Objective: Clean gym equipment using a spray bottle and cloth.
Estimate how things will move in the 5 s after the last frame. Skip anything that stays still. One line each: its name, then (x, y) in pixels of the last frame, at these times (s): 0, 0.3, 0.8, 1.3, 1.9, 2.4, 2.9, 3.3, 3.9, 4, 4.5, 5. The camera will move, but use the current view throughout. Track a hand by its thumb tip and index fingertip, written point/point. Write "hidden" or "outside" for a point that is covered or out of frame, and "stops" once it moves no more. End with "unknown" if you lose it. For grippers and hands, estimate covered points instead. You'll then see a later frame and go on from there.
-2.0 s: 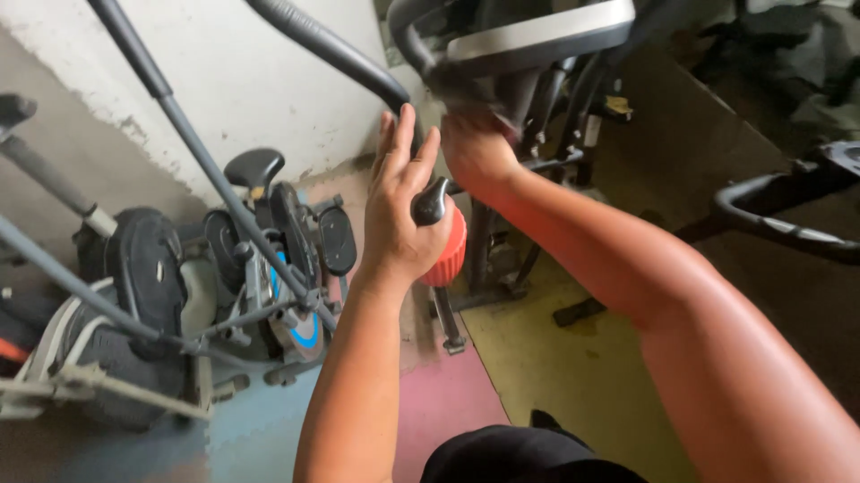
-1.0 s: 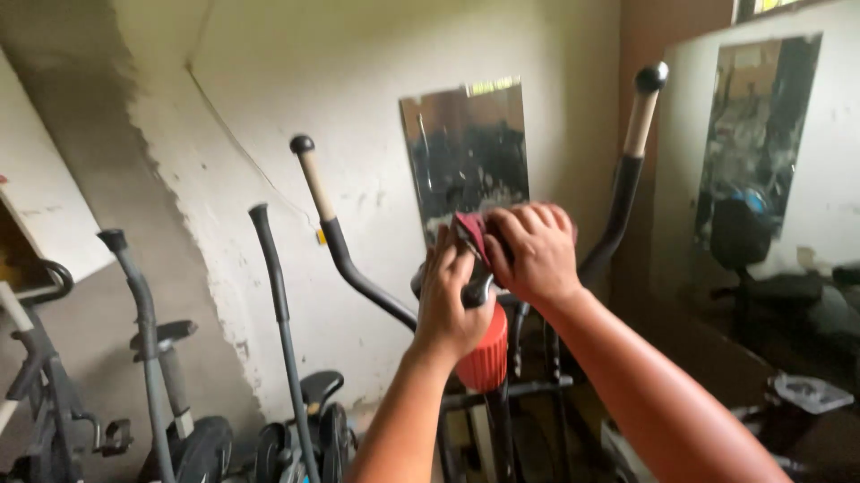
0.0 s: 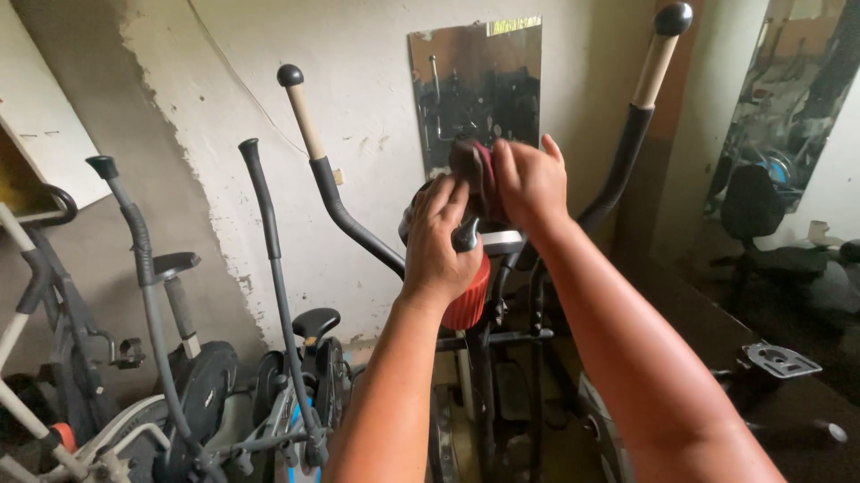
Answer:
red spray bottle with black nozzle: (465, 286) (469, 289) (475, 295) (481, 294) (499, 330) (396, 360) (398, 361) (395, 367) (451, 395) (465, 410) outside outside
maroon and grey cleaning cloth: (478, 172) (470, 179) (503, 189) (537, 174) (560, 195) (580, 190) (509, 213) (543, 249) (547, 398) (597, 421) outside (778, 473)
left hand: (471, 221)/(468, 181) (471, 221)/(467, 178) (472, 230)/(469, 179) (476, 234)/(471, 181) (493, 259)/(499, 205) (401, 300)/(415, 278) (409, 305)/(424, 285) (409, 318)/(423, 301) (471, 341)/(485, 351) (489, 356)/(507, 361) (631, 450)/(638, 458) (704, 479)/outside
right hand: (496, 147)/(497, 165) (485, 160)/(487, 166) (523, 168)/(519, 162) (582, 171)/(544, 171) (510, 178)/(543, 177) (491, 191)/(509, 182) (470, 246)/(451, 214) (486, 277)/(479, 249) (584, 402)/(579, 400) (635, 435)/(622, 430) outside/(762, 478) (737, 474)/(739, 440)

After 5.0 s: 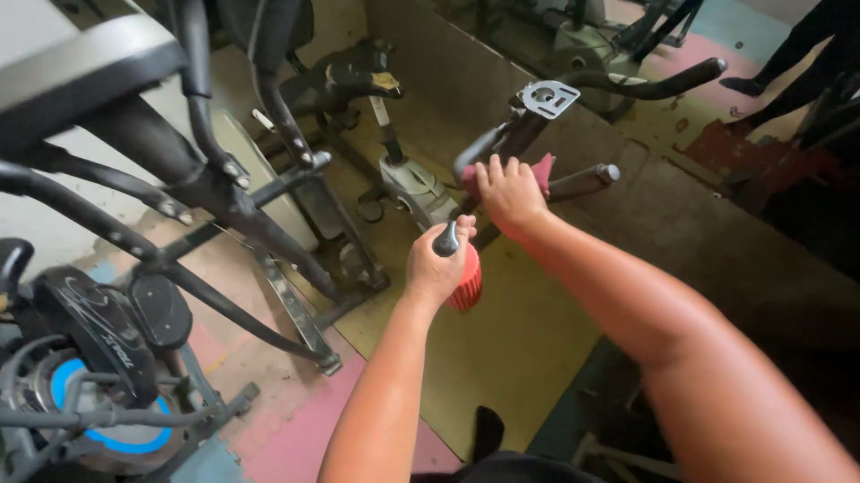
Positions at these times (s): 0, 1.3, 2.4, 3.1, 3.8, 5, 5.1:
red spray bottle with black nozzle: (464, 275) (506, 270) (499, 273) (528, 276) (592, 289) (491, 280) (478, 262)
maroon and grey cleaning cloth: (517, 174) (647, 221) (626, 226) (591, 236) (606, 240) (536, 183) (522, 181)
left hand: (466, 220)/(470, 226) (541, 219)/(544, 207) (546, 228)/(551, 217) (560, 233)/(563, 219) (596, 237)/(595, 219) (493, 229)/(484, 218) (481, 214)/(473, 208)
right hand: (494, 192)/(489, 165) (634, 244)/(629, 208) (610, 209)/(628, 215) (579, 236)/(587, 231) (609, 273)/(600, 256) (566, 195)/(559, 182) (545, 189)/(532, 178)

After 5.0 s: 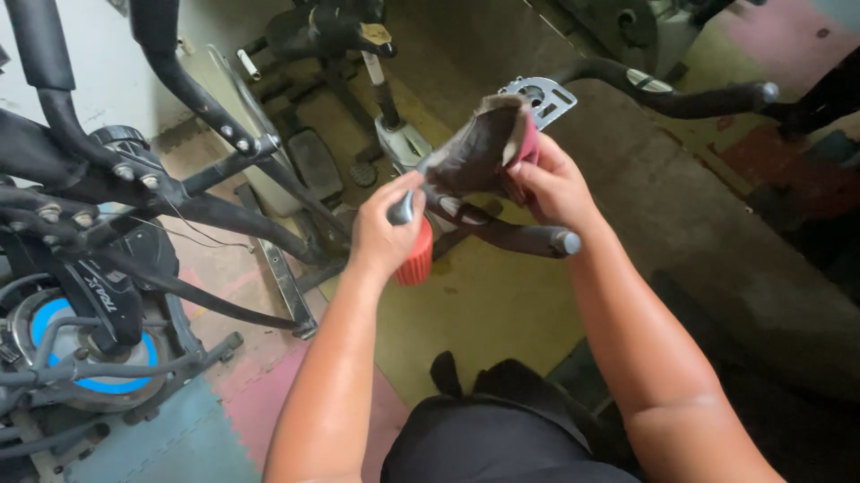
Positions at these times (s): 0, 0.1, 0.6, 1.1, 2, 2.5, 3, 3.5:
red spray bottle with black nozzle: (414, 247) (401, 226) (380, 204) (369, 173) (391, 188) (404, 192) (404, 209) (411, 213)
maroon and grey cleaning cloth: (484, 148) (470, 143) (431, 162) (460, 148) (511, 193) (457, 174) (458, 139) (420, 155)
left hand: (424, 193)/(420, 178) (412, 175)/(408, 166) (401, 151)/(392, 161) (435, 134)/(423, 143) (411, 173)/(405, 174) (422, 173)/(418, 167) (420, 177)/(416, 169) (429, 180)/(423, 189)
right hand: (514, 168)/(509, 151) (492, 156)/(483, 141) (437, 166)/(445, 137) (480, 158)/(466, 123) (504, 206)/(505, 181) (462, 168)/(435, 172) (468, 148)/(457, 150) (456, 180)/(435, 163)

